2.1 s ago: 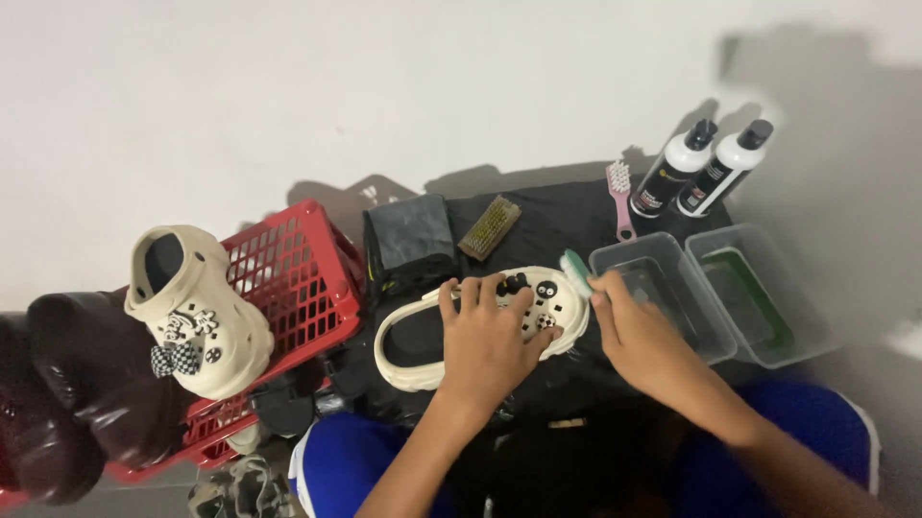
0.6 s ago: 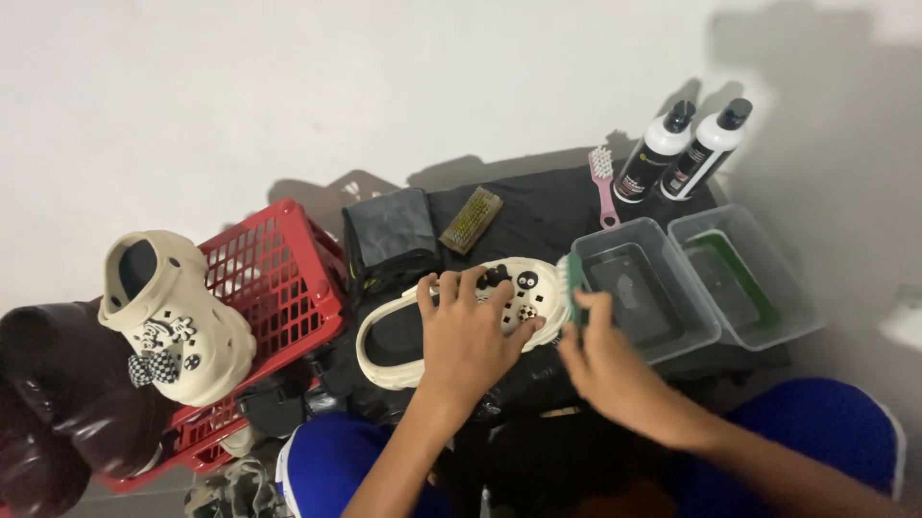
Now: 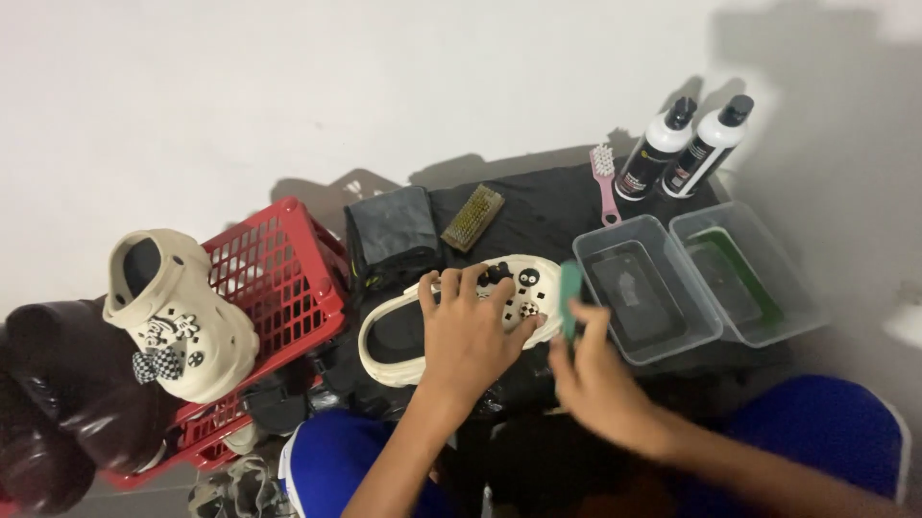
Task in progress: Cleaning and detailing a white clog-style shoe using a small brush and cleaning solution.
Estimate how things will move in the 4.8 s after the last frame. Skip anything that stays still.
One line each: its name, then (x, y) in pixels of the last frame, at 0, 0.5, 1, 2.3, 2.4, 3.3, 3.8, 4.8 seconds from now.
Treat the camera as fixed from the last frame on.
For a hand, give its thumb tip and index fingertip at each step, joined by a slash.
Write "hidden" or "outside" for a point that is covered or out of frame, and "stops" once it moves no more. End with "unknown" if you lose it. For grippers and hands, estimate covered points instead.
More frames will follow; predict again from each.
green scrub brush: (569, 302) (566, 322) (574, 289) (573, 283) (572, 297) (579, 295) (570, 316) (573, 309)
right hand: (559, 345)/(574, 313) (549, 369)/(568, 332) (558, 335)/(576, 295) (570, 319)/(574, 292) (560, 346)/(577, 302) (563, 339)/(582, 298) (550, 366)/(571, 322) (559, 354)/(579, 310)

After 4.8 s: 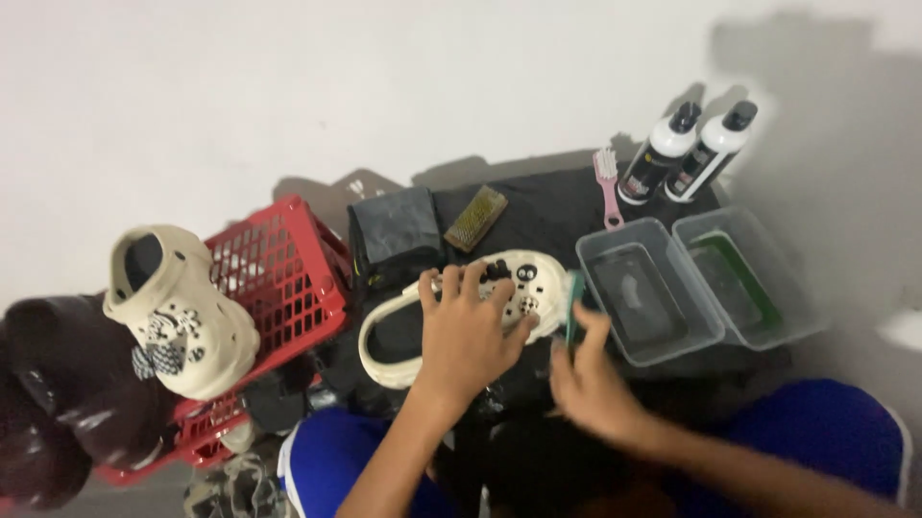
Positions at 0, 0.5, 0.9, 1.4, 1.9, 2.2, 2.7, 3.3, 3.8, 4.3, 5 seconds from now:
green scrub brush: (573, 309) (571, 295) (575, 305) (576, 279) (568, 324) (570, 309) (574, 301) (569, 318) (575, 276) (572, 305) (571, 315)
right hand: (559, 354)/(580, 310) (567, 340)/(572, 300) (558, 355)/(574, 309) (573, 317)/(579, 277) (550, 374)/(569, 325) (556, 358)/(577, 310) (561, 345)/(578, 301) (554, 369)/(568, 318) (579, 309)/(576, 270) (568, 352)/(571, 299) (557, 371)/(573, 311)

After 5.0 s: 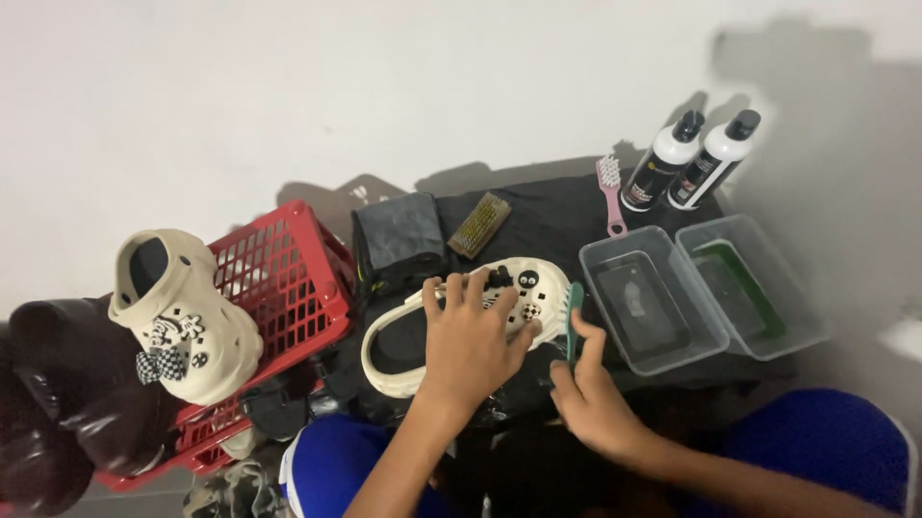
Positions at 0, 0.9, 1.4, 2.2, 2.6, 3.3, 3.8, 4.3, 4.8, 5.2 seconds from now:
green scrub brush: (573, 321) (576, 289) (571, 309) (582, 285) (575, 300) (573, 298) (558, 274) (552, 294) (564, 281) (547, 304)
right hand: (560, 377)/(576, 317) (576, 333)/(576, 285) (563, 360)/(566, 306) (580, 335)/(583, 277) (568, 353)/(572, 296) (574, 344)/(563, 288) (572, 322)/(556, 269) (567, 349)/(541, 287) (573, 340)/(553, 282) (562, 365)/(540, 300)

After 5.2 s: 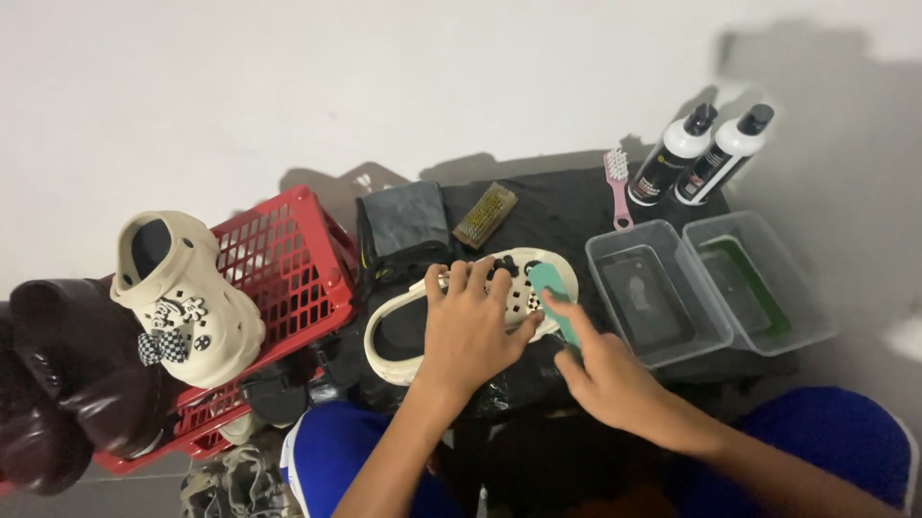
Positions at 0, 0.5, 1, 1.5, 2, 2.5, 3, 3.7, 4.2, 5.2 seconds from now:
green scrub brush: (555, 298) (589, 280) (558, 303) (587, 282) (678, 263) (661, 268) (595, 279) (555, 304) (584, 265) (574, 273)
left hand: (539, 311)/(502, 280) (515, 303)/(503, 277) (513, 291)/(503, 292) (506, 293)/(505, 291) (501, 296)/(478, 256) (504, 297)/(458, 264) (506, 300)/(465, 268) (504, 302)/(466, 270) (503, 300)/(466, 271) (504, 300)/(462, 280)
right hand: (568, 360)/(548, 294) (585, 333)/(581, 278) (562, 367)/(551, 303) (583, 333)/(576, 277) (675, 302)/(671, 253) (670, 296)/(664, 271) (598, 297)/(592, 287) (563, 318)/(562, 311) (590, 280)/(591, 274) (582, 285)/(581, 279)

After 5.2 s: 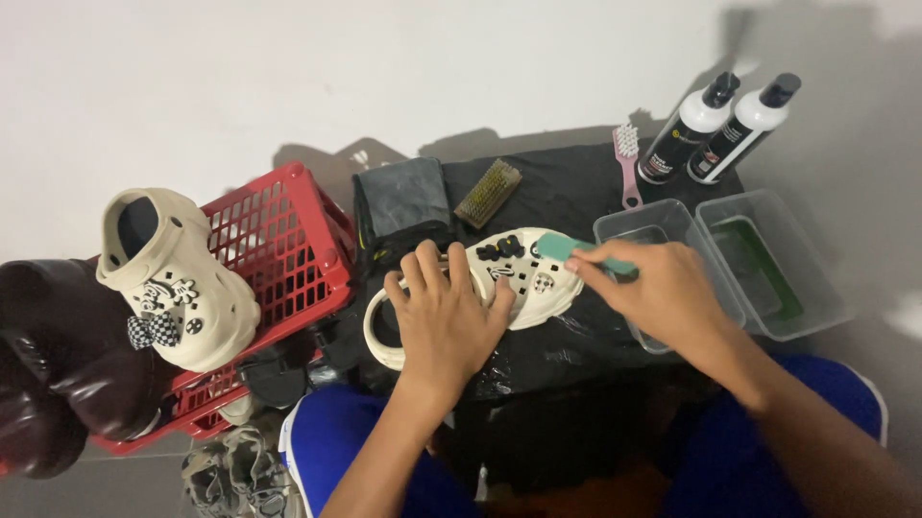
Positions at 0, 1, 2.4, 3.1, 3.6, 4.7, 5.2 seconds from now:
green scrub brush: (578, 255) (561, 244) (554, 274) (576, 249) (660, 256) (616, 246) (606, 261)
left hand: (505, 283)/(461, 262) (506, 273)/(456, 247) (498, 278)/(468, 247) (500, 295)/(478, 230) (470, 261)/(441, 213) (475, 227)/(457, 239) (470, 232)/(462, 245)
right hand: (586, 268)/(585, 261) (566, 260)/(567, 255) (558, 297)/(556, 287) (581, 272)/(580, 265) (666, 277)/(665, 263) (628, 266)/(616, 248) (605, 240)/(639, 277)

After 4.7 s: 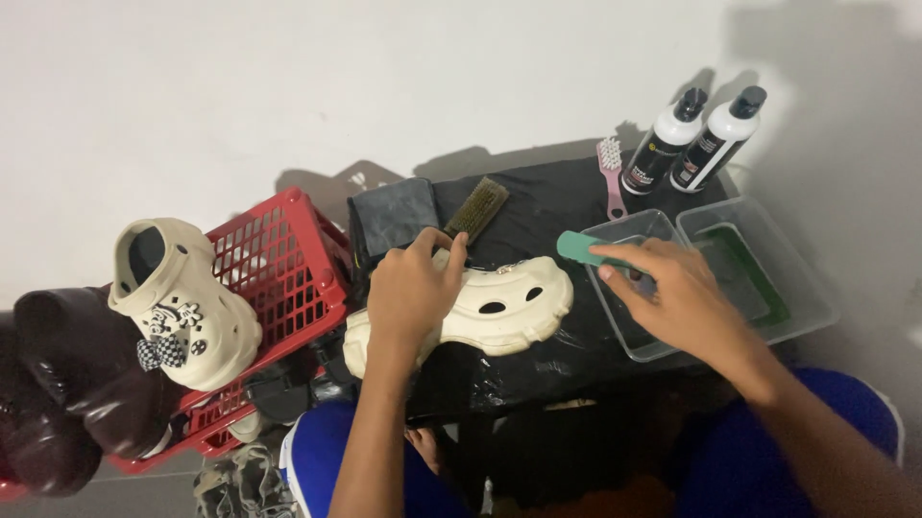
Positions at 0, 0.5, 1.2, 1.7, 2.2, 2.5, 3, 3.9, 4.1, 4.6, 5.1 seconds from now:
green scrub brush: (595, 252) (588, 266) (567, 283) (581, 258) (551, 291) (557, 288) (574, 261) (537, 305) (570, 264) (537, 304) (559, 275)
right hand: (607, 271)/(596, 254) (586, 246)/(620, 281) (566, 267)/(599, 305) (584, 238)/(623, 276) (553, 266)/(596, 307) (556, 267)/(595, 303) (576, 242)/(615, 283) (544, 287)/(584, 319) (574, 248)/(616, 288) (543, 293)/(581, 315) (559, 268)/(601, 290)

